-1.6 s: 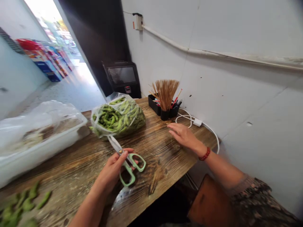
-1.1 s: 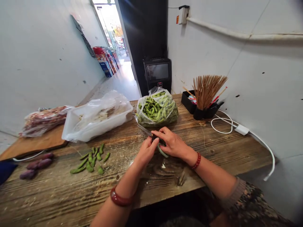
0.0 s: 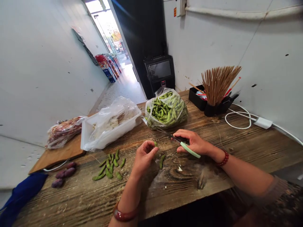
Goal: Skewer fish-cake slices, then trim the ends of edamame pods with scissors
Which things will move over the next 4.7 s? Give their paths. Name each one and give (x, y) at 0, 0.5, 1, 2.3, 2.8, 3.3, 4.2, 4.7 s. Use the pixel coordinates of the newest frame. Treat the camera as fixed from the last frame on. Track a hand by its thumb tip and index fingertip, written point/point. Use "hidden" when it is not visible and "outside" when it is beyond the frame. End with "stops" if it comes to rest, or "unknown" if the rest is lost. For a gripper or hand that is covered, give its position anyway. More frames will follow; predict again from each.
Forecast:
scissors with pale green handles: (183, 144) (177, 146) (176, 149) (175, 152) (176, 145) (172, 147) stops
green edamame pod: (155, 144) (153, 143) hidden hidden (159, 149) (156, 143) hidden hidden
left hand: (159, 148)/(156, 147) (157, 143)/(156, 144) (160, 148)/(161, 149) (164, 151)/(164, 152) (159, 147)/(157, 147) (157, 146)/(157, 142) (162, 148)/(163, 146) (163, 149)/(163, 147)
right hand: (176, 152)/(172, 139) (175, 156)/(169, 141) (176, 161)/(168, 146) (174, 164)/(168, 149) (174, 155)/(168, 140) (173, 156)/(167, 142) (173, 161)/(166, 144) (172, 159)/(167, 146)

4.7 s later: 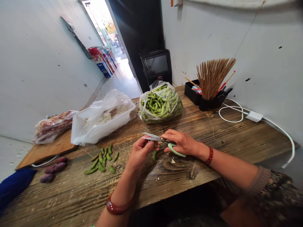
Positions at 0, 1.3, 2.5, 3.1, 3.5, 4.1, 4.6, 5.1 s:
scissors with pale green handles: (166, 142) (166, 142) (167, 140) (166, 141) (165, 142) (164, 143) (166, 135) (170, 130)
green edamame pod: (154, 155) (145, 143) (151, 143) (149, 140) hidden hidden hidden hidden
left hand: (155, 142)/(156, 140) (154, 143)/(154, 140) (151, 140)/(148, 142) (151, 140)/(152, 139) (152, 142)/(153, 140) (152, 142)/(153, 142) (140, 140)/(140, 135) (130, 133)/(132, 129)
right hand: (165, 152)/(160, 139) (166, 153)/(160, 138) (165, 150)/(161, 137) (165, 152)/(159, 137) (165, 154)/(159, 138) (165, 153)/(159, 139) (165, 145)/(161, 131) (166, 138)/(165, 124)

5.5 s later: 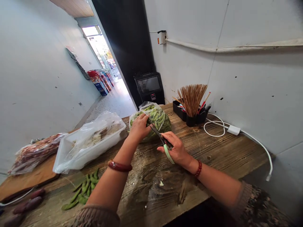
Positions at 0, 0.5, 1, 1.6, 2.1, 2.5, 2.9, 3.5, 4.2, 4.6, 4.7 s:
scissors with pale green handles: (162, 139) (163, 139) (165, 139) (165, 140) (163, 142) (162, 144) (156, 152) (158, 152) (155, 159) stops
handful of edamame pods: hidden hidden hidden (140, 126) (145, 163) (136, 172) stops
left hand: (153, 125)/(152, 116) (155, 129)/(153, 115) (154, 126)/(153, 115) (142, 127)/(140, 122) (148, 163)/(149, 155) (133, 153)/(135, 152) (135, 159)/(138, 156) (149, 163)/(151, 161) (143, 159)/(147, 159) (144, 163)/(147, 161) (145, 163)/(148, 161)
right hand: (158, 149)/(159, 136) (159, 148)/(160, 135) (159, 147)/(160, 134) (159, 148)/(160, 135) (158, 151)/(159, 138) (158, 153)/(157, 140) (155, 163)/(152, 148) (154, 162)/(151, 148) (155, 171)/(149, 156) (154, 175)/(148, 157) (154, 175)/(148, 157)

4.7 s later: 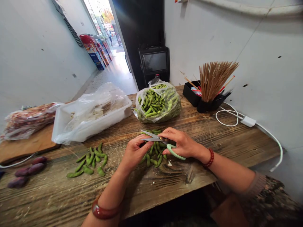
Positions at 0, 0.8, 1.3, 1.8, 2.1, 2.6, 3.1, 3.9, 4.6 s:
green edamame pod: (143, 143) (144, 143) (145, 134) (143, 140) hidden hidden hidden hidden hidden
left hand: (154, 142)/(157, 141) (154, 143)/(156, 142) (146, 138)/(142, 135) (152, 140)/(152, 137) (154, 141)/(154, 138) (154, 142)/(155, 141) stops

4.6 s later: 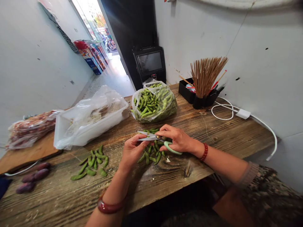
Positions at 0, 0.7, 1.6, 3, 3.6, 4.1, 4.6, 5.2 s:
scissors with pale green handles: (161, 139) (165, 130) (162, 134) (161, 138) (161, 137) (161, 139) (162, 133) (162, 135)
green edamame pod: hidden hidden (145, 136) (142, 140) (140, 147) (139, 141) (139, 142) hidden
left hand: (151, 141)/(150, 139) (141, 137)/(140, 134) (147, 137)/(148, 138) (150, 140)/(151, 138) (145, 138)/(146, 134) (149, 139)/(150, 138) (144, 139)/(146, 136) (156, 145)/(157, 143)
right hand: (161, 152)/(155, 136) (161, 140)/(160, 128) (161, 146)/(156, 132) (160, 150)/(155, 137) (160, 148)/(155, 135) (160, 150)/(155, 137) (160, 144)/(157, 133) (160, 143)/(156, 132)

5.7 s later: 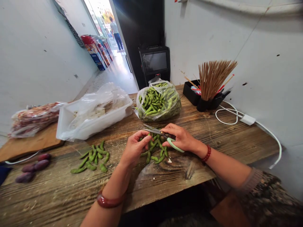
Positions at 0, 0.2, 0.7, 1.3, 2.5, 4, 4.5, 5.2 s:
green edamame pod: (150, 135) (142, 139) (142, 139) (144, 133) (146, 134) (142, 138) (142, 138) (140, 135)
left hand: (153, 137)/(152, 137) (153, 138)/(152, 137) (153, 139)/(152, 138) (146, 133)/(144, 132) (149, 135)/(149, 133) (152, 138)/(151, 136) (153, 138)/(150, 137) (149, 135)/(145, 135)

